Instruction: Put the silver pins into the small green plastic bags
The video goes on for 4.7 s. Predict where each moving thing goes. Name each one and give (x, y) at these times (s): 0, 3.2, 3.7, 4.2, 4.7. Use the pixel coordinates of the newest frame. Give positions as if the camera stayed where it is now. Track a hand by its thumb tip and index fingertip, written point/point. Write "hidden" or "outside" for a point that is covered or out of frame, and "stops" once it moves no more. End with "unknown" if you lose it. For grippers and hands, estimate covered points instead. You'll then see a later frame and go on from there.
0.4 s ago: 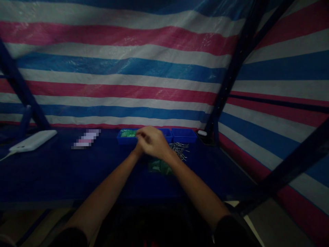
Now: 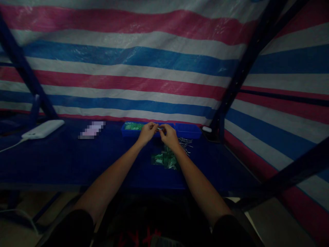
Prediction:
small bunch of silver pins: (159, 128) (163, 134) (164, 133) (159, 127) (157, 128)
left hand: (158, 126)/(157, 129) (163, 133)/(163, 133) (163, 133)/(163, 133) (158, 123)/(158, 128) (157, 123)/(157, 131)

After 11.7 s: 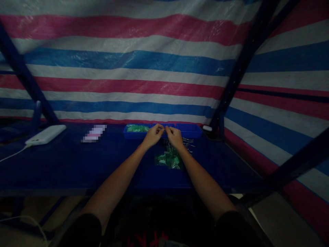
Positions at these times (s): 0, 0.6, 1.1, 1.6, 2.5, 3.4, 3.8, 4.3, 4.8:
small bunch of silver pins: (164, 128) (164, 128) (163, 127) (163, 128) (175, 127) (173, 129) (172, 130) (170, 129) (167, 130)
left hand: (164, 130)/(164, 130) (163, 128)/(162, 129) (162, 127)/(161, 130) (161, 127)/(161, 133) (163, 143)/(163, 140) (164, 143)/(163, 140) (164, 143)/(163, 141) (159, 141)/(159, 142) (162, 140)/(161, 141)
right hand: (166, 127)/(167, 135) (165, 128)/(164, 132) (164, 130)/(164, 126) (166, 127)/(166, 133) (175, 128)/(175, 130) (173, 129)/(174, 131) (172, 128)/(172, 131) (171, 128)/(170, 131) (168, 128)/(168, 130)

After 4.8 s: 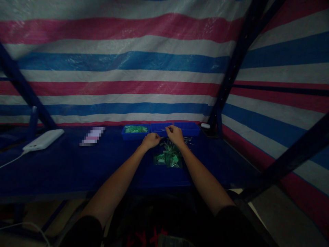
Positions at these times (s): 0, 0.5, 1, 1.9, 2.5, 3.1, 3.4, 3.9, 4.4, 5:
left hand: (160, 139)/(160, 140) (161, 130)/(161, 131) (160, 133)/(161, 131) (161, 130)/(158, 135) (160, 133)/(161, 129) (161, 131)/(159, 128) (161, 132)/(160, 127) (159, 126)/(159, 131) (160, 129)/(159, 133) (161, 131)/(161, 128)
right hand: (166, 128)/(166, 130) (165, 128)/(163, 131) (165, 131)/(162, 135) (161, 134)/(162, 138) (163, 133)/(163, 134) (161, 133)/(161, 136) (161, 132)/(161, 135) (162, 132)/(161, 133) (161, 131)/(160, 132) (163, 128)/(163, 134)

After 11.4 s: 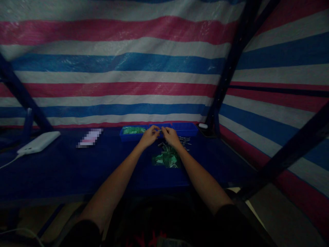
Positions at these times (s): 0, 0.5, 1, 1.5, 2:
small bunch of silver pins: (161, 130) (160, 129) (159, 129) (162, 129) (179, 116)
left hand: (160, 132)/(160, 130) (159, 130)/(159, 132) (158, 129)/(158, 129) (160, 130)/(160, 137) (160, 146)/(160, 145)
right hand: (162, 127)/(163, 135) (161, 130)/(161, 132) (160, 129)/(160, 132) (164, 127)/(164, 132) (179, 119)/(179, 116)

